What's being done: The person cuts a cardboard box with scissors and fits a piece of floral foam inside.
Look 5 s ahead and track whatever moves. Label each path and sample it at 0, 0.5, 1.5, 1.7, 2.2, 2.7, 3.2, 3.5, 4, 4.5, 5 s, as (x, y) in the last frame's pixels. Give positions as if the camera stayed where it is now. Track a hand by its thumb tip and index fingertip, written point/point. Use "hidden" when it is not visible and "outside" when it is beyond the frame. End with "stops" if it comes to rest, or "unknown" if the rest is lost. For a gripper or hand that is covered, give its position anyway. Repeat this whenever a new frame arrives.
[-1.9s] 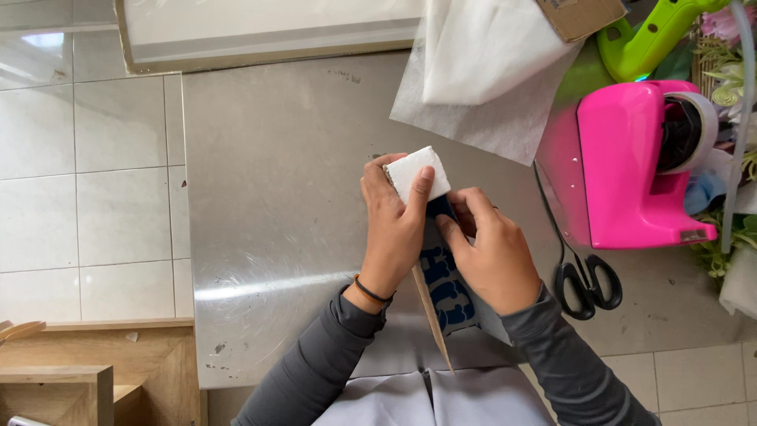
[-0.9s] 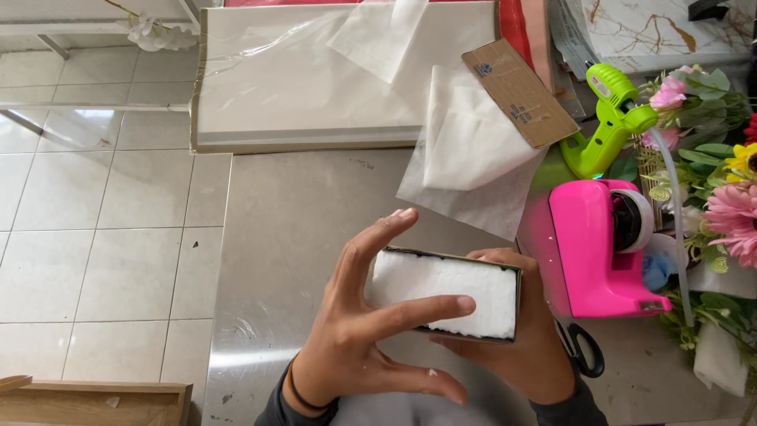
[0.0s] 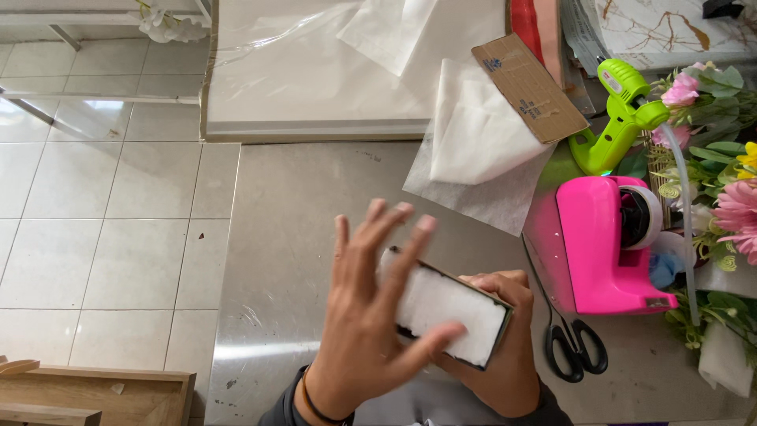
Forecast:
white foam block: (445, 310) (454, 327) (453, 325) (454, 326) (478, 337) (485, 347) (496, 347) (481, 314) (484, 281) (487, 280) (491, 330)
folded cardboard with blue printed inside: (497, 337) (468, 284) (468, 282) (470, 281) (495, 303) (504, 312) (499, 390) (463, 381) (460, 358) (460, 349) (472, 373)
left hand: (462, 335)/(427, 229) (453, 332)/(425, 250) (447, 325)/(422, 237) (450, 326)/(425, 238) outside/(439, 258) (477, 413)/(446, 282) (482, 402)/(467, 357) (467, 350)/(448, 323) (469, 321)/(432, 242) (485, 332)/(452, 253) (503, 370)/(475, 286)
right hand: (428, 353)/(484, 285) (463, 326)/(503, 306) (429, 363)/(506, 304) (430, 363)/(509, 305) (459, 384)/(527, 311) (479, 401)/(529, 314) (498, 401)/(532, 315) (485, 351)/(510, 292) (500, 310)/(517, 281) (511, 310)/(520, 266) (507, 354)/(497, 281)

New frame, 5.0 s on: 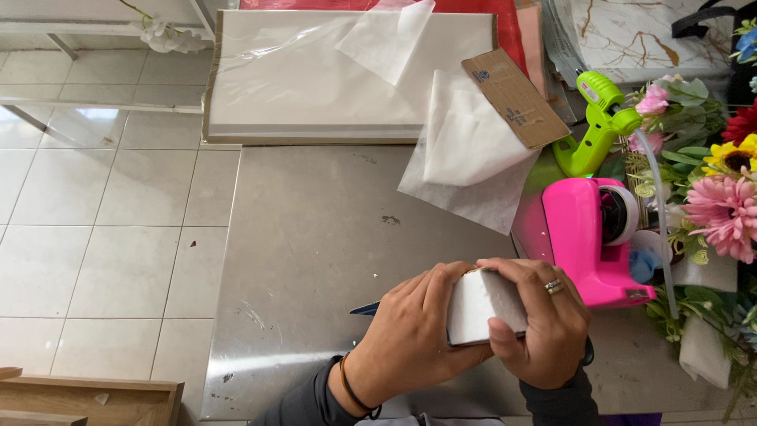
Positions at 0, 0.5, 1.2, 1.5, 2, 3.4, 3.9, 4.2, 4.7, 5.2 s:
white foam block: (485, 305) (523, 256) (620, 218) (504, 235) (456, 216) (381, 215) (417, 259) (426, 260) (421, 221) (492, 324)
folded cardboard with blue printed inside: (467, 344) (472, 329) (615, 329) (502, 336) (458, 298) (393, 247) (443, 315) (465, 331) (466, 308) (499, 383)
small printed cardboard strip: (516, 98) (516, 98) (516, 98) (516, 98) (516, 98) (550, 191) (522, 262) (522, 269) (555, 249) (590, 276)
left hand: (496, 342)/(469, 265) (436, 352)/(428, 290) (442, 274)/(454, 269) (456, 233)/(475, 242) (412, 224)/(433, 231) (405, 250)/(335, 180) (433, 313)/(367, 206) (441, 316)/(377, 210) (444, 279)/(377, 203) (520, 390)/(413, 268)
right hand: (499, 322)/(490, 262) (562, 226)/(570, 291) (624, 214)/(579, 219) (481, 201)/(464, 219) (475, 167)/(430, 207) (553, 194)/(561, 147) (523, 270)/(526, 192) (513, 271)/(528, 173) (550, 253)/(519, 222) (613, 313)/(559, 187)

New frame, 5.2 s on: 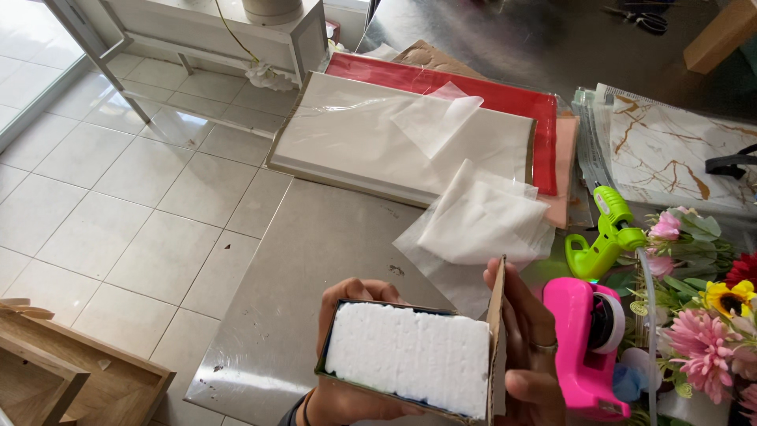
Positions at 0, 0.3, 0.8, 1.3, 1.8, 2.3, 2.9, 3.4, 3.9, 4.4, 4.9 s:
white foam block: (409, 356) (415, 388) (424, 409) (370, 425) (432, 367) (441, 290) (438, 255) (458, 401) (438, 423) (457, 334) (436, 263)
folded cardboard with blue printed inside: (400, 401) (421, 337) (427, 358) (423, 373) (424, 412) (441, 375) (438, 348) (432, 358) (435, 365) (454, 389) (431, 358)
small printed cardboard strip: (497, 343) (496, 341) (501, 360) (465, 383) (505, 336) (499, 291) (494, 316) (512, 373) (481, 367) (517, 314) (477, 362)
left hand: (411, 408)/(367, 300) (384, 367)/(367, 341) (371, 417)/(370, 380) (366, 425)/(382, 411) (438, 415)/(388, 309) (452, 346)/(399, 269) (451, 301)/(410, 248) (379, 425)/(412, 347) (401, 418)/(404, 388) (466, 390)/(410, 294) (447, 298)/(414, 260)
right hand: (507, 378)/(507, 273) (525, 383)/(511, 302) (503, 381)/(520, 349) outside (516, 403)/(478, 330) (513, 340)/(513, 300) (495, 289)/(491, 260) (540, 404)/(507, 357) outside/(527, 421) (524, 381)/(498, 302) (477, 278)/(468, 259)

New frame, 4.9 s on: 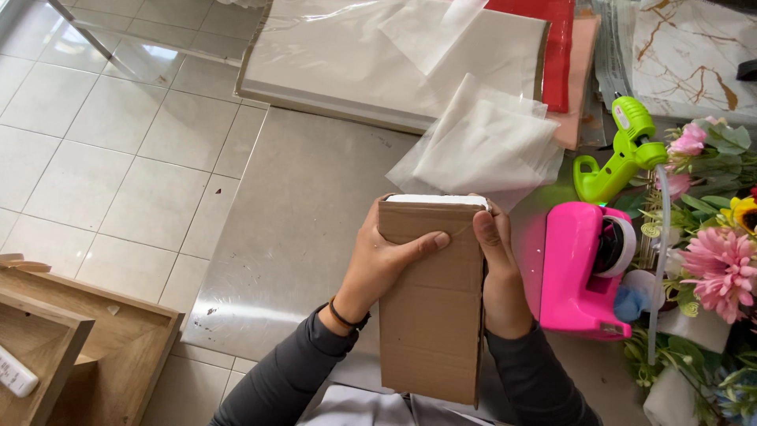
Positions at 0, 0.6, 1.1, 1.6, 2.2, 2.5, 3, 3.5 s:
white foam block: (435, 200) (444, 203) (434, 236) (402, 228) (451, 257) (451, 253) (443, 252) (367, 229)
folded cardboard with blue printed inside: (431, 302) (438, 297) (411, 318) (398, 305) (423, 281) (412, 284) (379, 271) (377, 245)
small printed cardboard strip: (483, 308) (492, 314) (487, 323) (478, 282) stops
left hand: (448, 239)/(411, 198) (455, 251)/(409, 195) (419, 279)/(415, 211) (408, 272)/(376, 211) (449, 315)/(378, 212) (468, 388)/(417, 238) (446, 298)/(437, 253) (399, 270)/(362, 211)
right hand: (483, 215)/(471, 194) (496, 221)/(477, 190) (488, 279)/(503, 210) (463, 275)/(468, 210) (437, 300)/(503, 249) (436, 294)/(493, 248) (421, 292)/(471, 263) (513, 225)/(528, 203)

